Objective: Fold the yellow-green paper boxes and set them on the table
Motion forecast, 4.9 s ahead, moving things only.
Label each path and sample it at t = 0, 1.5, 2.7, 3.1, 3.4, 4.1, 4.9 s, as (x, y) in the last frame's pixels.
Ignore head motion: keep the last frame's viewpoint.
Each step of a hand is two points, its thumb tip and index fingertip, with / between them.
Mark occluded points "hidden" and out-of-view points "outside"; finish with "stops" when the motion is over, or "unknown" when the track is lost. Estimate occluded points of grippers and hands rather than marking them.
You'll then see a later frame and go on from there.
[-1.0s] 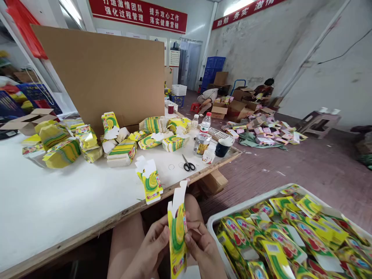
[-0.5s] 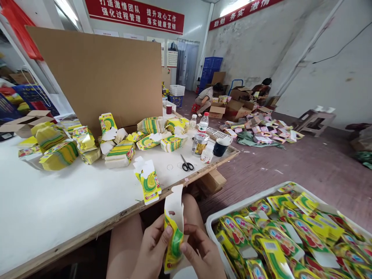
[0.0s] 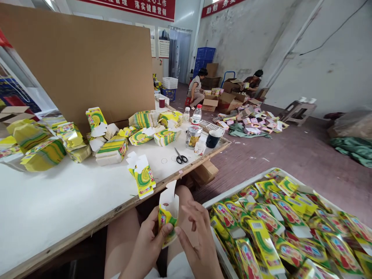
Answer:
yellow-green paper box: (167, 219) (179, 232) (180, 235) (180, 239) (179, 235) (189, 242) hidden
left hand: (173, 222)/(173, 211) (175, 228)/(175, 204) (179, 232)/(181, 210) (180, 230)/(180, 207) (179, 228)/(179, 207) (189, 233)/(189, 212) (146, 196)/(148, 183)
right hand: (179, 227)/(181, 208) (187, 224)/(183, 211) (185, 225)/(184, 210) (184, 226)/(184, 210) (185, 223)/(185, 208) (194, 216)/(189, 213) (153, 185)/(156, 177)

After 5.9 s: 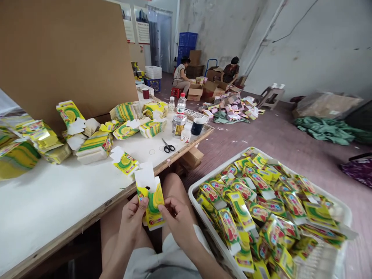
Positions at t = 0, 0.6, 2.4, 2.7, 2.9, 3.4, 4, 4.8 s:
yellow-green paper box: (151, 201) (171, 216) (188, 208) (256, 187) (260, 193) stops
yellow-green paper box: (125, 162) (125, 162) (125, 162) (125, 162) (127, 165) (139, 180) (163, 208) (172, 213)
left hand: (149, 197)/(152, 193) (163, 216)/(161, 195) (171, 200)/(170, 185) (141, 173)/(132, 161) (132, 177)/(135, 174) unknown
right hand: (159, 204)/(160, 211) (175, 215)/(178, 190) (204, 200)/(204, 192) (244, 200)/(243, 203) (192, 197)/(191, 198) (177, 183)/(164, 186) (173, 201)/(171, 197) (175, 206)/(177, 187)

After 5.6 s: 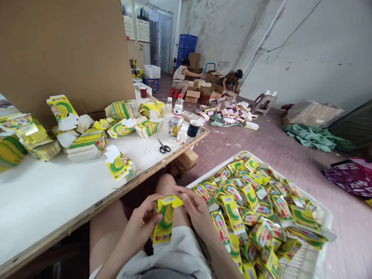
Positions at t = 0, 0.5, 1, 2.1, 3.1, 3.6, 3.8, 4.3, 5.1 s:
yellow-green paper box: (164, 219) (164, 217) (164, 216) (231, 170) stops
yellow-green paper box: (119, 165) (119, 165) (119, 165) (120, 164) (158, 218) (158, 218) (163, 219) (167, 228) (168, 227)
left hand: (163, 213)/(165, 198) (163, 211)/(164, 194) (163, 209)/(162, 192) (128, 175)/(127, 166) (152, 211)/(159, 199) (158, 207)/(160, 203) (161, 207)/(160, 201) (162, 221)/(164, 206) (165, 221)/(169, 202)
right hand: (178, 196)/(173, 188) (170, 209)/(165, 195) (169, 204)/(167, 192) (203, 174)/(204, 174) (162, 212)/(163, 208) (160, 219)/(163, 210) (166, 212)/(168, 216) (175, 214)/(171, 209) (172, 220)/(170, 202)

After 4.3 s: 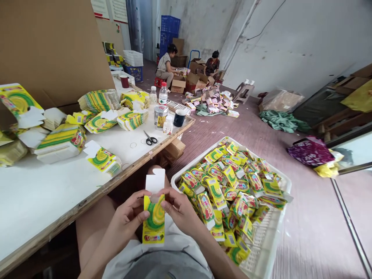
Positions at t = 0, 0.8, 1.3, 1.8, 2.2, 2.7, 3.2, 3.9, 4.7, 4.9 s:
yellow-green paper box: (154, 215) (154, 214) (163, 215) hidden hidden hidden hidden hidden hidden hidden
yellow-green paper box: (101, 158) (101, 158) (101, 158) (101, 158) (103, 158) (94, 150) (139, 193) (147, 193) (153, 209) (153, 206)
left hand: (150, 209)/(151, 195) (153, 209)/(156, 191) (165, 208)/(167, 191) (116, 167)/(112, 162) (107, 169)/(108, 167) (99, 176)/(98, 163) (132, 191)/(144, 180) (142, 194)/(135, 178) (150, 205)/(148, 181) (149, 200)/(152, 185)
right hand: (162, 201)/(158, 197) (160, 207)/(158, 190) (166, 194)/(163, 194) (244, 187)/(244, 192) (180, 185)/(175, 186) (151, 183)/(143, 184) (148, 193)/(150, 190) unknown

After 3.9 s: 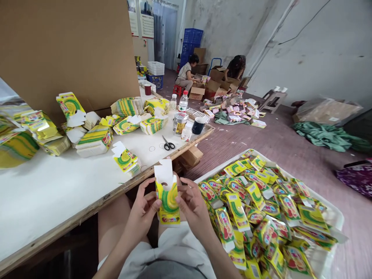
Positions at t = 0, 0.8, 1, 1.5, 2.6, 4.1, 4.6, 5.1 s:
yellow-green paper box: (167, 198) (173, 216) (172, 212) (170, 212) hidden hidden hidden hidden
yellow-green paper box: (126, 159) (126, 159) (126, 159) (126, 159) (128, 159) (167, 214) (176, 207) (178, 217)
left hand: (162, 198)/(155, 181) (169, 210)/(167, 186) (168, 206)/(170, 191) (169, 205)/(170, 190) (137, 166)/(130, 157) (168, 199)/(173, 194) (175, 202)/(171, 190) (176, 215)/(176, 201)

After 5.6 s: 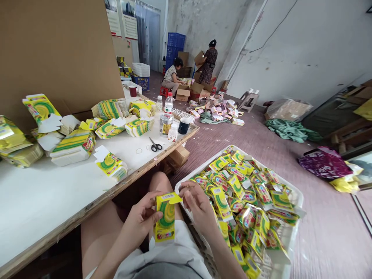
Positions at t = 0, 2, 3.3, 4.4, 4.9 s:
yellow-green paper box: (109, 163) hidden (163, 209) (166, 226) (168, 227)
right hand: (180, 193)/(177, 189) (186, 189)/(173, 194) (167, 209)/(170, 195) (171, 219)/(170, 203) (171, 213)/(165, 199)

